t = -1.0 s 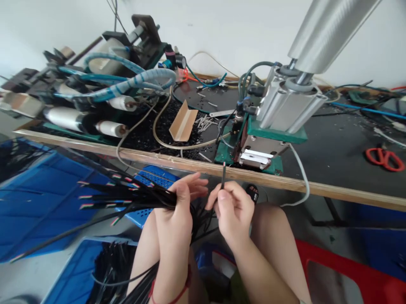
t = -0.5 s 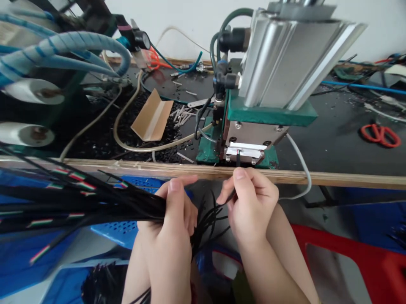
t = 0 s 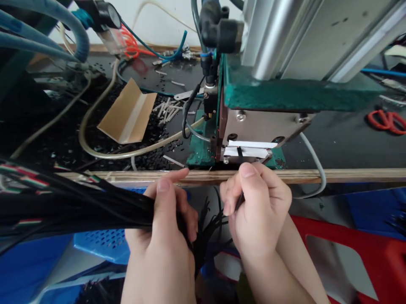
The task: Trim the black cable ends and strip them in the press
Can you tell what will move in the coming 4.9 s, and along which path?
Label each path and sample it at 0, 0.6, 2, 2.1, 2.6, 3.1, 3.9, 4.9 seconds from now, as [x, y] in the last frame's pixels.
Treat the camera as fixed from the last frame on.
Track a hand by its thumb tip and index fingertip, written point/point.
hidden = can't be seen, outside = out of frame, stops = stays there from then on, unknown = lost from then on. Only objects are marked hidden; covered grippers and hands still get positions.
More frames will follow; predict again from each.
large bundle of black cables: [108, 208] [118, 198] [56, 281] [50, 285] [25, 295] hidden outside [136, 221]
single black cable: [241, 160] [241, 160] [167, 239] [163, 245] [201, 251] hidden hidden hidden
left hand: [169, 176]/[188, 174] [169, 170]/[187, 168] [169, 243]/[174, 219] [160, 248]/[171, 225] [118, 253]/[141, 224] unknown
right hand: [236, 162]/[234, 203] [235, 161]/[233, 202] [164, 274]/outside [157, 281]/outside [181, 272]/[175, 290] unknown

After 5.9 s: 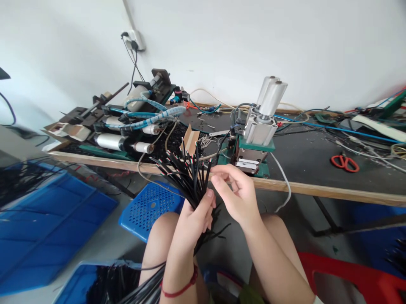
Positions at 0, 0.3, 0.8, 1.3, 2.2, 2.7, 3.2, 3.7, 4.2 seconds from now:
large bundle of black cables: [193, 193] [199, 192] [199, 191] [203, 192] [187, 192] [186, 196] [188, 204] [194, 207] [193, 209]
red-handled scissors: [344, 162] [344, 162] [344, 162] [344, 162] [338, 176] [334, 186] [298, 210] [248, 243] [247, 243]
single black cable: hidden [215, 179] [221, 189] [219, 194] [208, 190] [207, 197] [209, 208] [216, 213] [214, 214]
left hand: [217, 187]/[213, 206] [219, 188]/[220, 206] [221, 187]/[225, 187] [216, 191]/[222, 193] [211, 189]/[211, 190] [209, 197]/[211, 202] [214, 209]/[208, 218] [220, 217]/[212, 224] [218, 218]/[208, 225]
right hand: [211, 177]/[208, 173] [215, 167]/[216, 170] [227, 192]/[224, 193] [219, 195]/[216, 199] unknown

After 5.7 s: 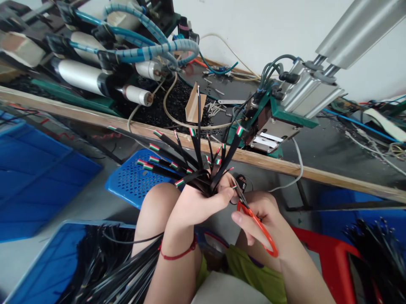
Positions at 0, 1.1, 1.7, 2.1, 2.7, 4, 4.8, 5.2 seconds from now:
large bundle of black cables: [204, 180] [206, 178] [203, 169] [202, 167] [198, 155] [209, 147] stops
red-handled scissors: [251, 217] [256, 216] [348, 147] stops
single black cable: [231, 187] [233, 187] [230, 171] [233, 171] [245, 150] [263, 154] stops
left hand: [237, 189]/[224, 202] [246, 187]/[226, 202] [237, 171]/[231, 178] [231, 167]/[233, 171] [220, 149]/[224, 147] [224, 143]/[234, 145] stops

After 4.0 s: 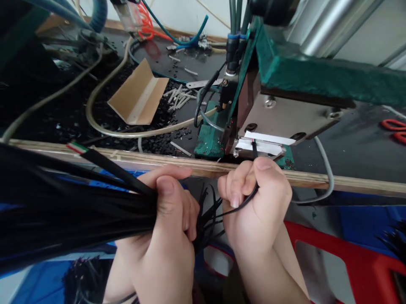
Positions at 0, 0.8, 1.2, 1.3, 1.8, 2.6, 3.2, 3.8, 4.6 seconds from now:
large bundle of black cables: [101, 211] [108, 213] [106, 213] [108, 214] [102, 207] [68, 205] hidden hidden hidden
single black cable: [255, 187] [254, 187] [253, 188] [253, 189] [228, 182] [229, 175] [205, 266] hidden hidden
left hand: [170, 172]/[190, 177] [166, 171]/[188, 181] [168, 170]/[190, 181] [170, 170]/[192, 181] [177, 167]/[194, 174] [158, 174]/[169, 159] unknown
right hand: [246, 153]/[251, 200] [244, 149]/[251, 197] [247, 146]/[250, 196] [245, 148]/[250, 195] [214, 196]/[230, 225] [201, 203]/[205, 236] [202, 266]/outside outside/[156, 286] unknown

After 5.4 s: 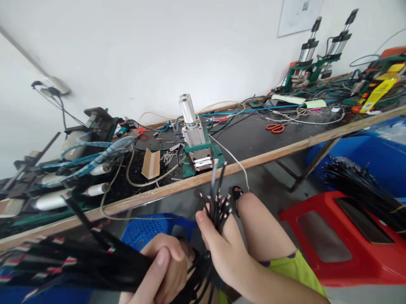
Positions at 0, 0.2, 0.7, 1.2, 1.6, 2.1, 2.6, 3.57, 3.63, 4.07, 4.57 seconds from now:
large bundle of black cables: [111, 263] [121, 265] [115, 272] [109, 277] [113, 270] [116, 262] [157, 229] [157, 230] [157, 231] [154, 229] [142, 237]
small bunch of black cables: [218, 215] [212, 219] [200, 233] [198, 237] [201, 237] [208, 237] [211, 247] [211, 250] [211, 250] [208, 255] hidden
left hand: [169, 242]/[180, 259] [168, 239]/[179, 253] [166, 236]/[170, 235] [157, 241]/[159, 243] [158, 240]/[162, 245] [153, 234]/[162, 242] [197, 230]/[198, 227] [197, 238]/[197, 240] [197, 238]/[197, 241] [193, 230]/[191, 241] [169, 222]/[183, 230]
right hand: [195, 209]/[207, 229] [196, 218]/[204, 237] [198, 234]/[193, 243] [197, 242]/[193, 245] [192, 242]/[191, 253] [184, 253]/[205, 257] [191, 291]/[214, 270] [192, 290]/[215, 271] [192, 290]/[214, 274] [184, 292]/[204, 281] unknown

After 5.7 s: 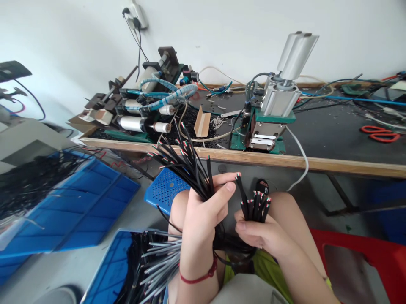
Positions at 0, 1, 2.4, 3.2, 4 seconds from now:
large bundle of black cables: [198, 180] [188, 179] [193, 171] [206, 172] [204, 178]
small bunch of black cables: [255, 211] [258, 197] [232, 191] [234, 190] [234, 196]
left hand: [236, 179]/[238, 175] [227, 176]/[224, 165] [221, 159]/[224, 165] [227, 163]/[229, 173] [225, 161]/[231, 172]
right hand: [236, 224]/[250, 230] [238, 201]/[249, 215] [219, 219]/[212, 214] [218, 214]/[223, 208] [217, 216]/[217, 214]

